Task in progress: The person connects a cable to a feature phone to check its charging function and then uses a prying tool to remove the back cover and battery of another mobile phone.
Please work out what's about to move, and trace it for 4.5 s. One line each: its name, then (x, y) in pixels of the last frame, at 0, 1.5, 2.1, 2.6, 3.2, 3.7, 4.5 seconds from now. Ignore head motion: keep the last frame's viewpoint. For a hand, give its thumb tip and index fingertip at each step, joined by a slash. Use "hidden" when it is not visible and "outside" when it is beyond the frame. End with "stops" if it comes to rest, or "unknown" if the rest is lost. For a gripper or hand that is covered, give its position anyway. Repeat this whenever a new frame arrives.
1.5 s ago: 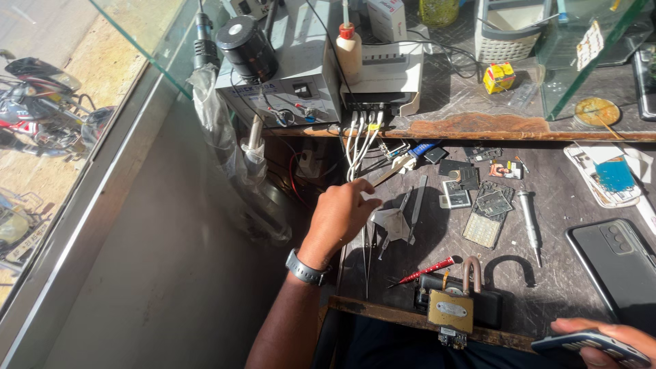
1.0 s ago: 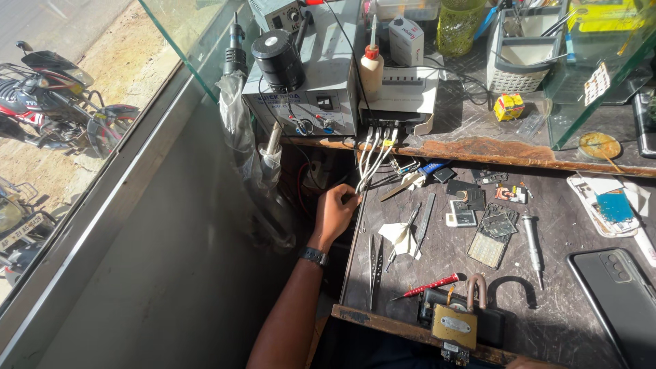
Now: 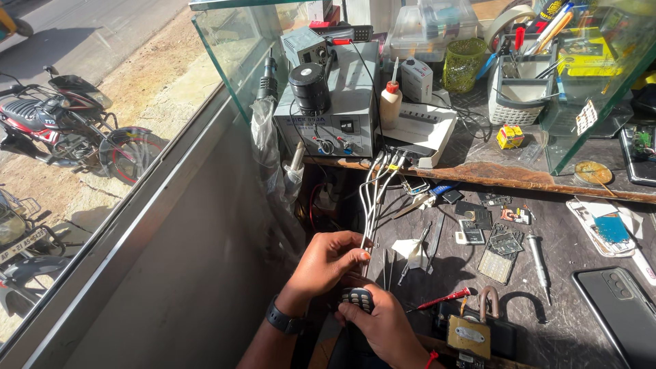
dark blue feature phone: (356, 301) (442, 179) (456, 248) outside outside outside outside
white charging cable: (369, 231) (387, 283) (389, 281) (388, 271) (392, 247) (384, 249) (394, 246)
left hand: (365, 254)/(368, 249) (286, 327)/(301, 309) (273, 322)/(283, 301) (401, 346)/(409, 339) (455, 339)/(460, 343) outside outside
right hand: (340, 304)/(338, 299) (423, 168)/(418, 155) (441, 232)/(424, 219) outside/(428, 343) outside/(552, 363) outside outside/(632, 342)

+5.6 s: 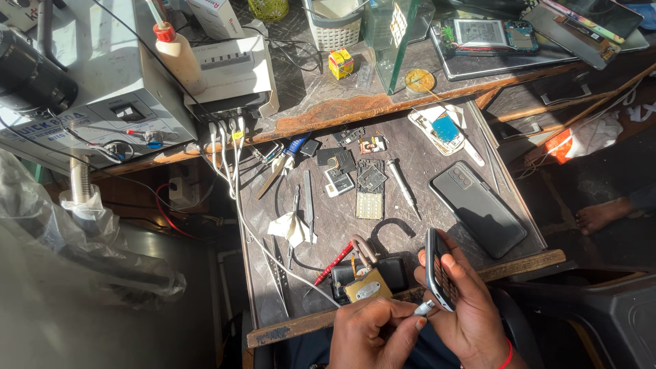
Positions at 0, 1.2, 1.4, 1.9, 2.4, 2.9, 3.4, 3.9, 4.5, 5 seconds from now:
dark blue feature phone: (440, 270) (461, 270) (461, 270) (460, 270) (462, 271) (467, 270) (469, 269) (467, 271) (465, 271) (466, 263)
white charging cable: (262, 247) (260, 260) (261, 261) (263, 261) (263, 261) (264, 261) (263, 262) (264, 261) (266, 262) (269, 264)
left hand: (418, 322)/(412, 316) (405, 318)/(396, 320) (405, 320)/(398, 320) (403, 322)/(397, 324) (404, 322)/(398, 324) (408, 325)/(399, 324) (410, 327)/(399, 326) (409, 327)/(398, 325) (408, 327)/(396, 327) (399, 329)/(388, 331)
right hand: (449, 257)/(431, 233) (458, 268)/(488, 248) (456, 267)/(487, 248) (457, 264)/(486, 246) (459, 265)/(487, 248) (473, 258)/(496, 238) (475, 256)/(494, 236) (473, 258)/(491, 242) (467, 255)/(477, 252) (463, 252)/(456, 249)

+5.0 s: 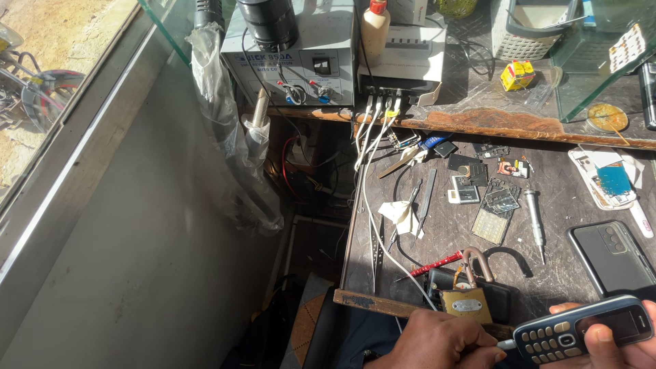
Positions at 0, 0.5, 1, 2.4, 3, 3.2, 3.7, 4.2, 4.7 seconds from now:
dark blue feature phone: (582, 330) (579, 323) (577, 328) (522, 312) stops
white charging cable: (377, 237) (379, 234) (378, 236) (389, 225) (376, 232) stops
left hand: (497, 356)/(479, 352) (490, 353)/(473, 350) (494, 357)/(474, 352) (473, 329)/(470, 314) (466, 336)/(459, 320) stops
right hand: (587, 316)/(572, 310) (582, 312)/(564, 304) (590, 314)/(590, 313) (524, 322)/(568, 283) (524, 321)/(569, 290) stops

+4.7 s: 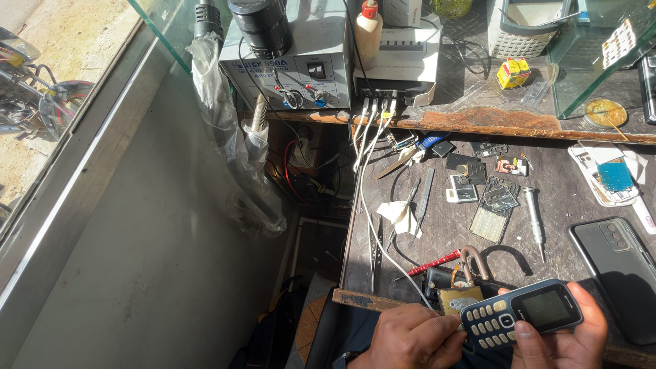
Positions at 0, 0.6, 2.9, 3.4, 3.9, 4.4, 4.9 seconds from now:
dark blue feature phone: (521, 315) (521, 315) (554, 315) (551, 309) (547, 306) stops
white charging cable: (373, 235) (373, 234) hidden (378, 213) (379, 212) (377, 212) (381, 216)
right hand: (524, 319)/(569, 287) (523, 321)/(571, 287) (551, 335)/(612, 292) (548, 328)/(607, 285) (545, 325)/(604, 282) (545, 323)/(604, 281) (540, 322)/(605, 282)

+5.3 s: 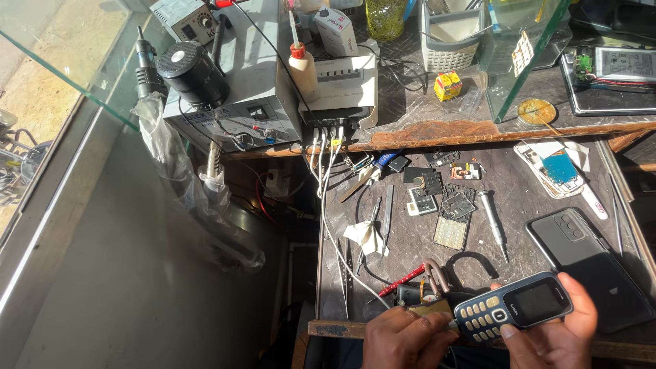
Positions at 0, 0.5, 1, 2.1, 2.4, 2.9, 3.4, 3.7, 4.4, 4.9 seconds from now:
dark blue feature phone: (512, 307) (545, 301) (544, 306) (520, 308) (517, 307) (518, 311) (520, 309) (511, 307) stops
white charging cable: (336, 250) (339, 237) (336, 234) (346, 239) (346, 240) (344, 251) (345, 247) (347, 248) (341, 250) (338, 251)
left hand: (455, 338)/(445, 320) (438, 328)/(433, 315) (433, 332)/(432, 316) (469, 335)/(463, 319) (468, 335)/(464, 321) (467, 341)/(464, 326) (466, 336)/(465, 323) (472, 339)/(468, 321) (460, 333)/(456, 323) (460, 336)/(456, 322)
right hand: (506, 322)/(560, 279) (534, 320)/(597, 274) (535, 322)/(601, 283) (538, 318)/(563, 274) (537, 315)/(559, 276) (530, 317)/(556, 275) (533, 317)/(561, 278) (530, 311)/(546, 270) (517, 316)/(548, 278) (516, 316)/(551, 277)

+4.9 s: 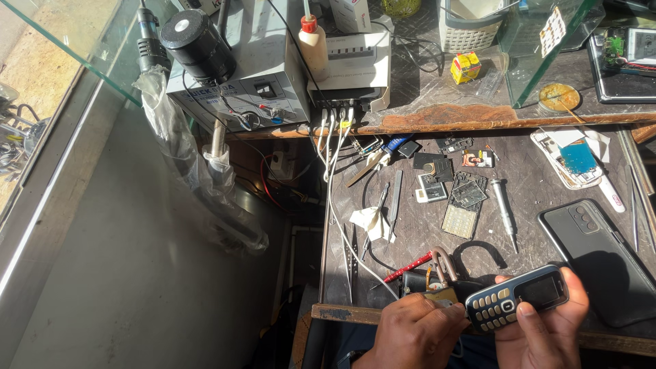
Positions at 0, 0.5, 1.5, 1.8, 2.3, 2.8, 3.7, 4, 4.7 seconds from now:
dark blue feature phone: (517, 298) (517, 299) (515, 298) (519, 300) (517, 301) (511, 307) (582, 298) stops
white charging cable: (343, 237) (344, 236) (344, 236) (345, 238) (344, 239) (345, 246) (321, 240) stops
left hand: (466, 325)/(463, 312) (467, 329)/(463, 313) (466, 326)/(460, 313) (467, 328)/(460, 309) (464, 329)/(459, 314) (459, 335)/(452, 323) (435, 337)/(421, 288) (459, 344)/(451, 290) (457, 320)/(454, 265)
right hand: (524, 307)/(562, 268) (524, 307)/(562, 270) (520, 308)/(558, 268) (522, 309)/(568, 274) (521, 310)/(566, 276) (518, 312)/(557, 275) (588, 303)/(612, 285) (592, 303)/(620, 286) (588, 307)/(617, 288)

